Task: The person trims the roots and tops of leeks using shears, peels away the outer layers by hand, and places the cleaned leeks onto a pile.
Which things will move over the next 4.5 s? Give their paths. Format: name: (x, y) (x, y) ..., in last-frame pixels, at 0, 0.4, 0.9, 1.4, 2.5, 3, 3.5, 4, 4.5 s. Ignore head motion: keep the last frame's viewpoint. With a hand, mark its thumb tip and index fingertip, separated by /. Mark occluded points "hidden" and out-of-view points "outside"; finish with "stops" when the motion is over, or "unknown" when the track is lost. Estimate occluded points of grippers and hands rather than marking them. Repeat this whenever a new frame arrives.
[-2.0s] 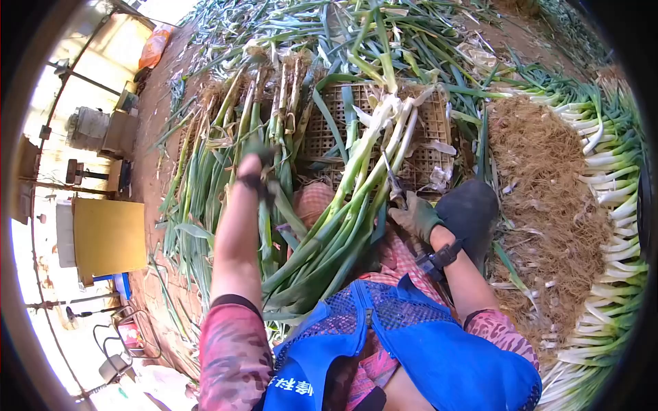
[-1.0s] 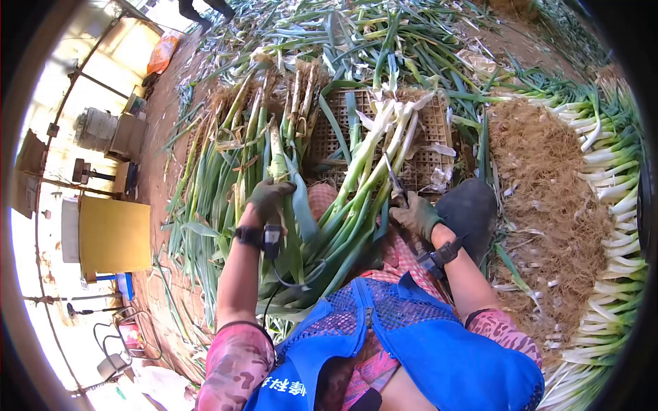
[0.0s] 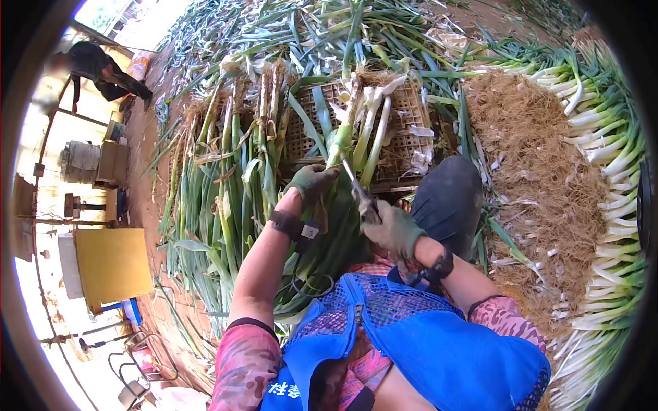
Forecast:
metal air nozzle with hose: (361, 195) (357, 199) (350, 148) (346, 131) (352, 166) (378, 175) (365, 195) (363, 187) (362, 169)
thick leek: (340, 144) (331, 147) (329, 151) (323, 163) (297, 165) stops
long leek: (262, 128) (262, 128) (262, 128) (262, 128) (262, 128) (248, 145) (315, 155) (335, 152) (328, 155)
left hand: (336, 173)/(332, 178) (322, 167)/(325, 181) (322, 191)/(322, 193) (315, 200)/(316, 198) (268, 173)/(254, 173) (255, 180)/(244, 175) (305, 183)/(308, 180) (331, 177)/(323, 178) (323, 176)/(323, 177)
right hand: (365, 223)/(374, 213) (362, 226)/(371, 212) (348, 167)/(354, 164) (340, 154)/(343, 149) (349, 183)/(354, 189) (376, 200)/(377, 203) (369, 223)/(373, 218) (361, 212)/(369, 211) (355, 187)/(362, 189)

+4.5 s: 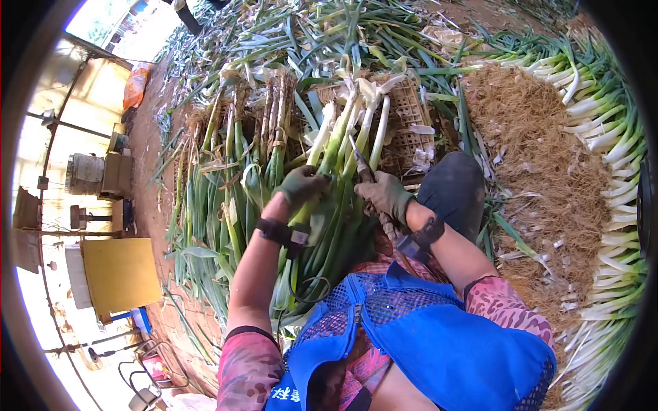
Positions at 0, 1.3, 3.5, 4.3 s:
metal air nozzle with hose: (364, 170) (367, 130) (364, 180) (362, 186)
long leek: (330, 157) (309, 167) (297, 145) (297, 145)
left hand: (326, 178)/(327, 179) (330, 204)/(324, 191) (311, 8)/(328, 5) (278, 181)/(269, 172)
right hand: (358, 187)/(365, 189) (359, 148)/(364, 154) (365, 209)/(375, 198) (363, 212)/(373, 199)

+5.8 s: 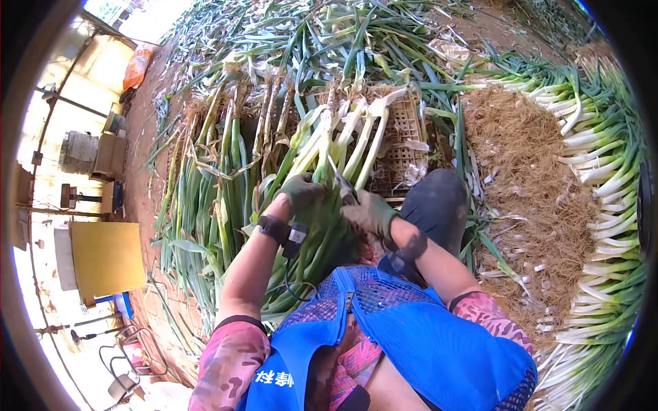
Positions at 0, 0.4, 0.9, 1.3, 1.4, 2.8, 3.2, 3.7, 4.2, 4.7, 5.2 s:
metal air nozzle with hose: (347, 191) (340, 172) (337, 142) (334, 128) (332, 128) (356, 162) (348, 172) (340, 197) (343, 139) (345, 130) (336, 135)
long leafy leek: (281, 139) (281, 139) (281, 139) (281, 139) (281, 139) (125, 97) (292, 144) (318, 149) (323, 156) (325, 152) (309, 162)
left hand: (324, 190)/(321, 190) (324, 181)/(319, 186) (328, 179)/(327, 179) (318, 179)/(327, 185) (317, 181)/(327, 187) (132, 129)/(140, 119) (282, 150)/(279, 154) (314, 165)/(313, 166) (306, 162)/(303, 165) (330, 169)/(319, 173) (300, 198)/(309, 191)
right hand: (344, 209)/(351, 204) (336, 186)/(343, 187) (329, 159)/(335, 156) (335, 147)/(332, 146) (336, 146)/(332, 145) (350, 179)/(354, 183) (343, 187)/(341, 192) (340, 221)/(350, 219) (337, 154)/(344, 162) (341, 147)/(342, 147) (338, 154)/(335, 153)

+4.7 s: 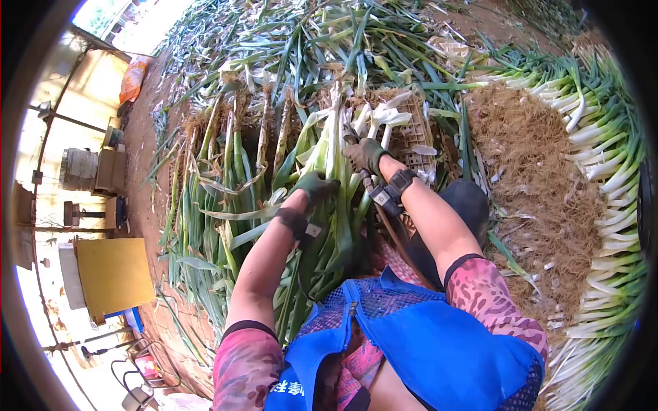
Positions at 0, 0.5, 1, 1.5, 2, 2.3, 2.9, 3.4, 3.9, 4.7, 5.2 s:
metal air nozzle with hose: (352, 139) (341, 144) (339, 159) (356, 170) (366, 174) (369, 173) (357, 195) (354, 210) (349, 179) (342, 129) (370, 160)
long leafy leek: (333, 164) (318, 177) (309, 182) (304, 180) (304, 180) (304, 180) hidden hidden hidden hidden hidden
thick broad-leaved leek: (281, 149) (281, 149) (281, 149) (280, 160) (241, 142) (46, 108) (326, 168) (337, 163) (325, 163) (324, 165) (329, 162)
left hand: (340, 182)/(327, 185) (311, 214)/(319, 207) (306, 223)/(311, 216) (286, 185)/(276, 181) (247, 164)/(249, 157) (67, 119)/(72, 114) (320, 195)/(315, 196) (323, 176)/(325, 181) (315, 192)/(314, 183) (317, 209)/(319, 201) (308, 182)/(306, 185)
right hand: (348, 157)/(349, 156) (345, 164)/(342, 162) (339, 179)/(345, 180) (352, 192)/(364, 193) (360, 194)/(368, 198) (364, 190)/(364, 194) (357, 218)/(359, 222) (356, 238)/(364, 226) (348, 203)/(357, 199) (339, 152)/(339, 150) (364, 178)/(366, 183)

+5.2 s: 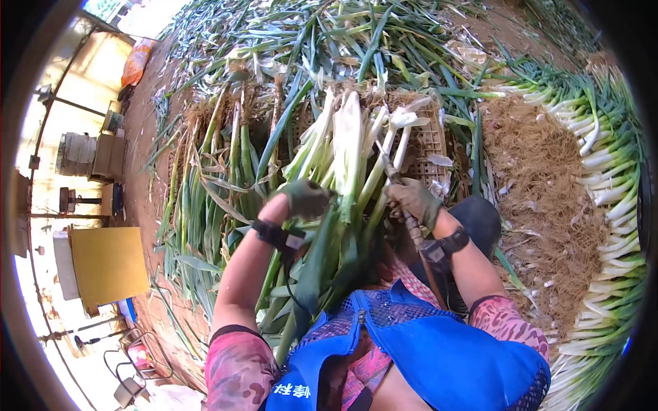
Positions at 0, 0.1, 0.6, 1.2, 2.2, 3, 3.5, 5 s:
metal air nozzle with hose: (392, 173) (395, 176) (388, 185) (385, 186) (387, 195) (383, 172) (378, 143) hidden
thick broad-leaved leek: (347, 170) (344, 149) (344, 149) (344, 149) (344, 149) (344, 149) hidden hidden
leek with brown sheath: (275, 144) (276, 145) (282, 152) (286, 145) (360, 168) (359, 184) (352, 173) hidden
left hand: (321, 189)/(319, 191) (289, 163)/(280, 164) (299, 174)/(297, 170) (290, 166)/(279, 166) (345, 188)/(330, 178) (355, 205)/(348, 204) (346, 201)/(342, 202) (375, 185)/(372, 179)
right hand: (384, 191)/(385, 196) (391, 194)/(391, 198) (383, 207)/(390, 206) (380, 208)/(385, 201) (380, 214)/(379, 218) (376, 191)/(383, 199) (372, 165)/(378, 167) (382, 161)/(372, 164)

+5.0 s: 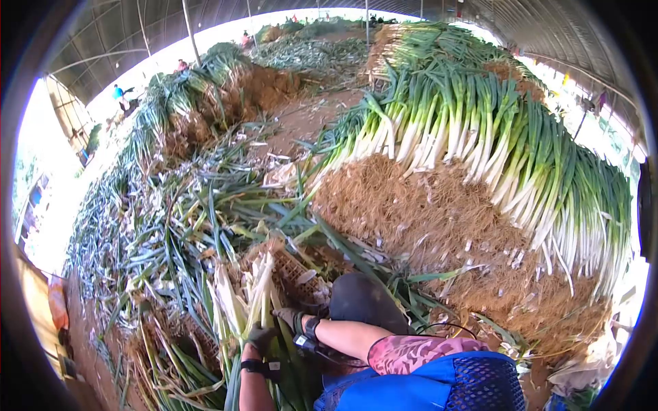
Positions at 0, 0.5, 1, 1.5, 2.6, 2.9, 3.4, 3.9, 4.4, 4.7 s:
bunch of peeled leeks: (260, 303) (218, 278) (207, 275) (254, 279) (270, 306) (277, 321) (268, 327) (275, 329) (213, 331) (198, 341)
strip of leek skin: hidden hidden hidden hidden hidden hidden (309, 309) (342, 204) (423, 296) hidden
left hand: (274, 329)/(271, 327) (240, 356)/(239, 340) (242, 356)/(234, 334) (299, 346)/(263, 331) (311, 382)/(294, 352) (301, 403)/(296, 380) outside/(300, 391) outside/(295, 390) (248, 387)/(250, 375) (238, 394)/(237, 378)
right hand: (269, 311)/(266, 317) (232, 293)/(224, 300) (200, 294)/(187, 281) (251, 300)/(239, 286) (259, 236)/(262, 208) (318, 172)/(319, 158) (291, 262)/(268, 259) (348, 142)/(337, 139) (441, 247)/(452, 242) (326, 226)/(335, 197)

